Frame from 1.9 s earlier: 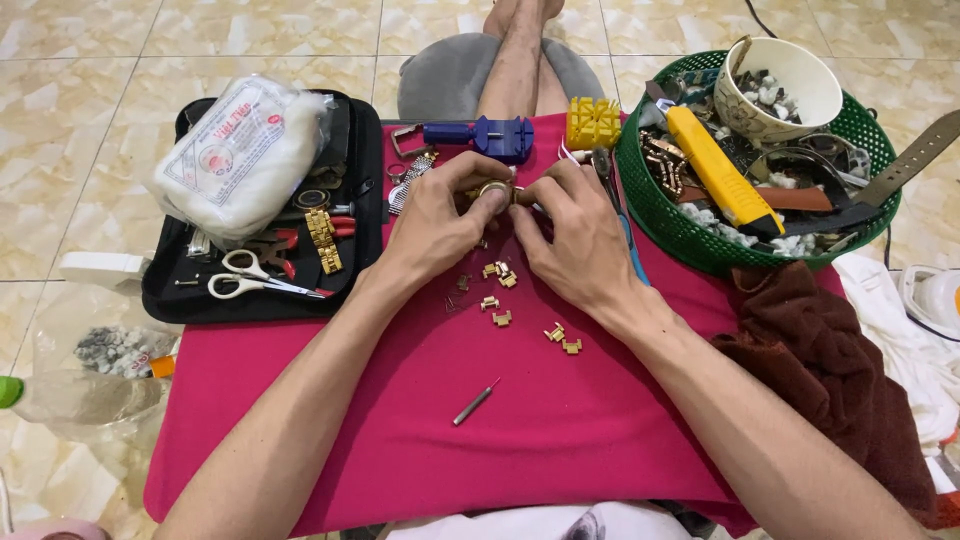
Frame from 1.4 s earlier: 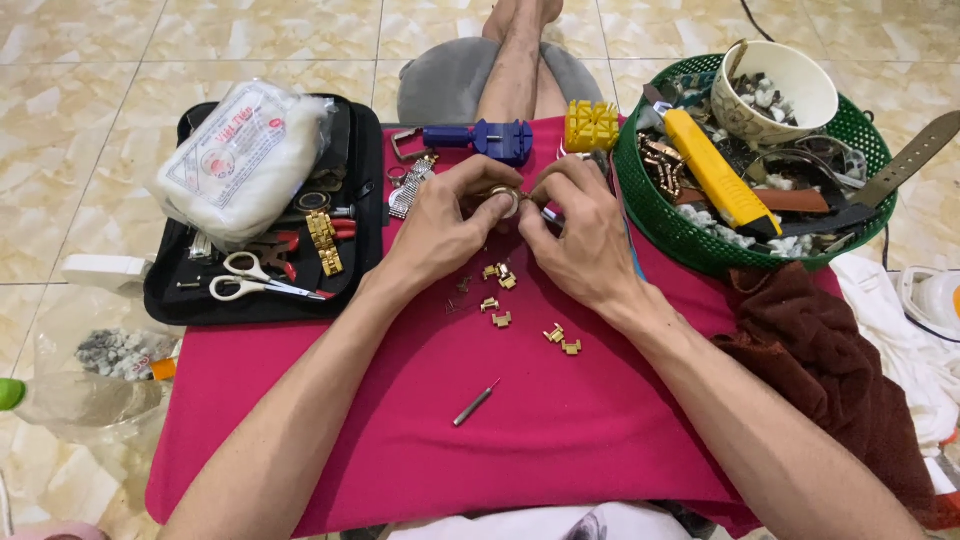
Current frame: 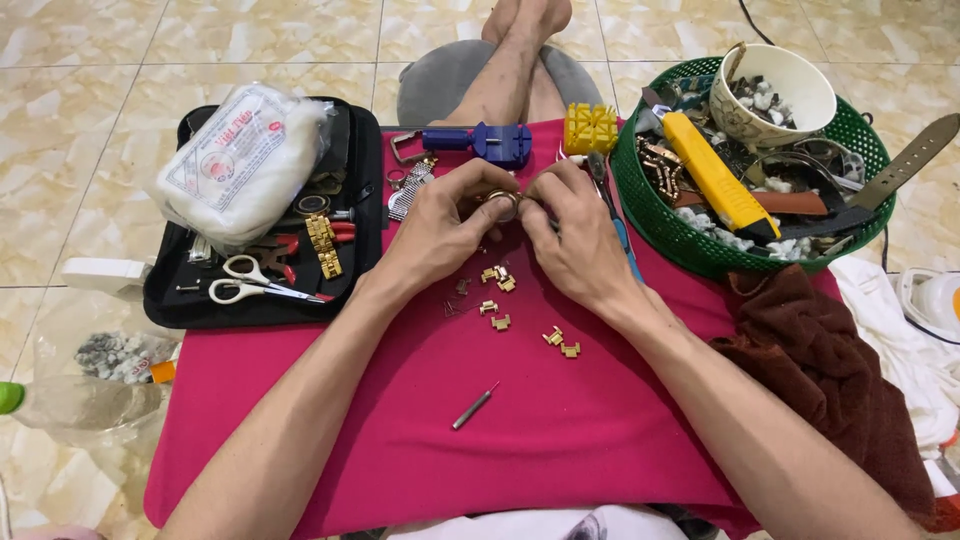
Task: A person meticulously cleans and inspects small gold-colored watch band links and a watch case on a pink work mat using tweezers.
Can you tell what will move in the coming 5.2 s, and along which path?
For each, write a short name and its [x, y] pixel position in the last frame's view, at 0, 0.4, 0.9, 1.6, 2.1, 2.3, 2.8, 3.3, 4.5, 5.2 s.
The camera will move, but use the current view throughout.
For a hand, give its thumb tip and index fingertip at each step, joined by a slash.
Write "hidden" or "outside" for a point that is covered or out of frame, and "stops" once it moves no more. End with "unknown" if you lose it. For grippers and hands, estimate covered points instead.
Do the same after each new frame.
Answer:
gold watch with partial band: [499, 202] [501, 203] [498, 202] [505, 195] [505, 201] [507, 196] [486, 199] [463, 189] [479, 196] [482, 197]
small gold band link: [489, 274] [489, 274] [489, 274] [489, 274] [489, 274] [489, 274] [489, 274] [488, 274] [512, 198] [513, 198]
left hand: [507, 205]/[522, 188] [506, 204]/[520, 188] [507, 206]/[517, 190] [504, 196]/[514, 176] [505, 203]/[514, 184] [505, 202]/[514, 185] [502, 202]/[506, 190] [489, 195]/[490, 186] [506, 213]/[510, 184] [509, 211]/[513, 183]
right hand: [526, 198]/[527, 203] [525, 196]/[532, 206] [527, 198]/[529, 207] [534, 193]/[538, 201] [533, 196]/[537, 205] [533, 195]/[536, 200] [526, 197]/[527, 200] [488, 276]/[486, 263] [521, 202]/[521, 187] [521, 204]/[522, 186]

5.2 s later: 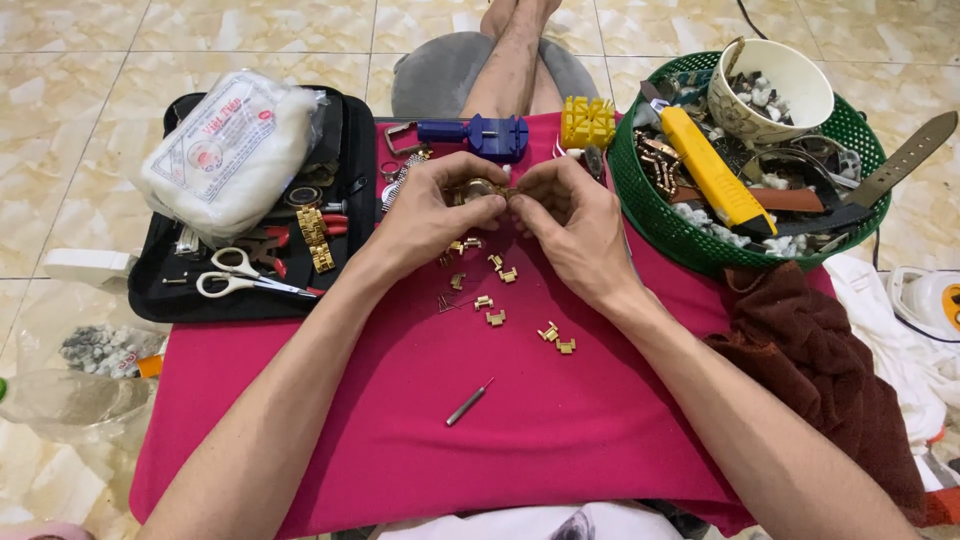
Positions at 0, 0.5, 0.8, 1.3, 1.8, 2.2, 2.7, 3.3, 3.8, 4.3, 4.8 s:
left hand: [505, 206]/[510, 177] [502, 204]/[510, 176] [494, 209]/[505, 187] [487, 214]/[505, 194] [499, 222]/[510, 186] [498, 223]/[508, 192] [498, 218]/[507, 186] [501, 224]/[513, 193] [501, 225]/[515, 202] [503, 227]/[509, 190] [502, 230]/[507, 200]
right hand: [517, 198]/[519, 181] [520, 203]/[522, 178] [483, 268]/[481, 263] [486, 249]/[483, 240] [529, 208]/[524, 195] [535, 211]/[511, 199] [533, 205]/[508, 197] [528, 207]/[508, 195] [525, 204]/[529, 181] [524, 204]/[529, 180] [517, 212]/[511, 192]

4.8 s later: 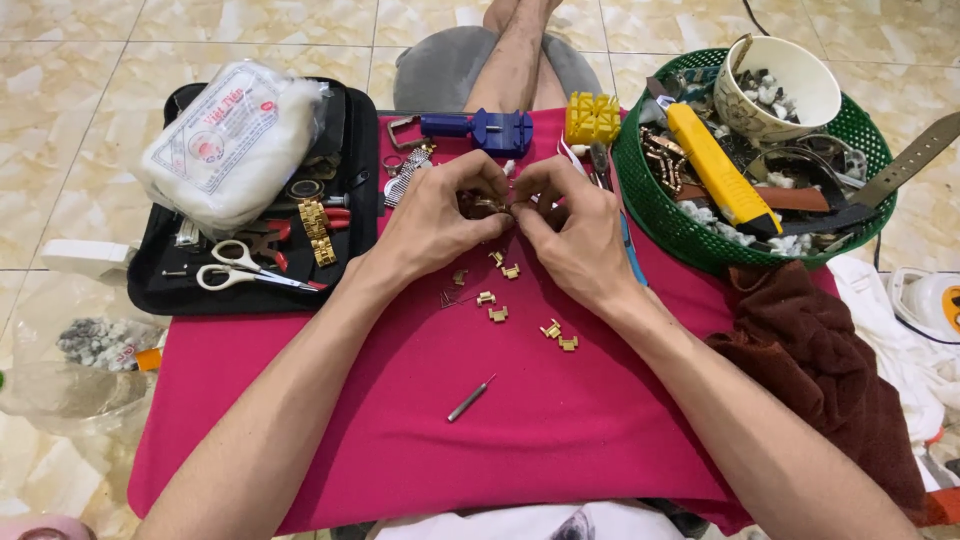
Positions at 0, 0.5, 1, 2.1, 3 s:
left hand: [506, 224]/[512, 194] [506, 218]/[506, 195] [502, 215]/[497, 199] [491, 199]/[498, 175] [492, 200]/[499, 177]
right hand: [522, 206]/[516, 186] [524, 203]/[530, 182] [521, 198]/[514, 179] [561, 187]/[558, 175] [597, 230]/[591, 189]

